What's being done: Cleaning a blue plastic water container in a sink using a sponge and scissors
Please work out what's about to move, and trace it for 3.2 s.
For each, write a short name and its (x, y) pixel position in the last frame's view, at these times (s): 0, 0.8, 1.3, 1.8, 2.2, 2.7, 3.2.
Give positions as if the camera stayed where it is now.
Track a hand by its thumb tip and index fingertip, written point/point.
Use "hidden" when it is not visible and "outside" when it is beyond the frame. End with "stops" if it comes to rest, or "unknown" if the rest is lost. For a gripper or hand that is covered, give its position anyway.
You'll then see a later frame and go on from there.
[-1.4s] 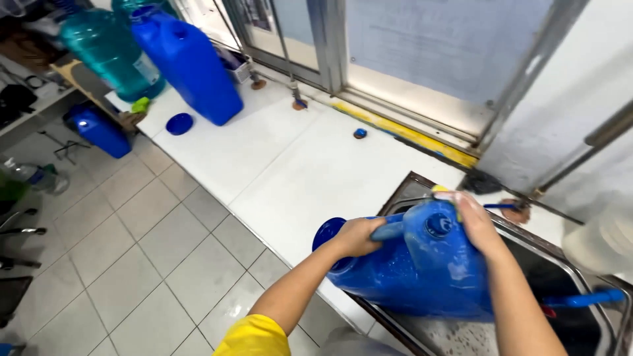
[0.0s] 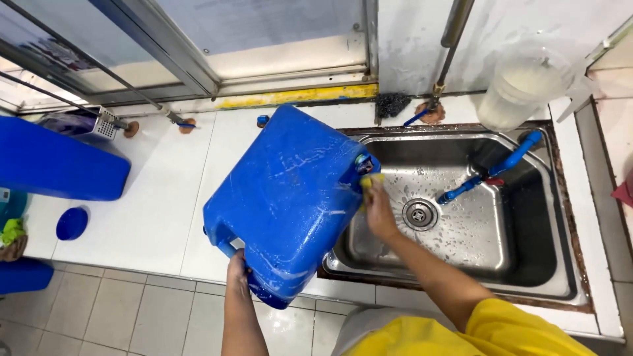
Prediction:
soapy blue plastic water container: (289, 201) (287, 193) (285, 188) stops
yellow sponge: (371, 183) (546, 173) outside outside hidden hidden hidden
red-handled scissors: hidden outside outside (550, 255) (387, 201) (382, 192) (390, 205)
right hand: (363, 196)/(364, 186) (547, 192)/(556, 166) outside (535, 259)/(543, 238) (383, 219)/(386, 210) (378, 210)/(381, 200) (387, 225)/(392, 216)

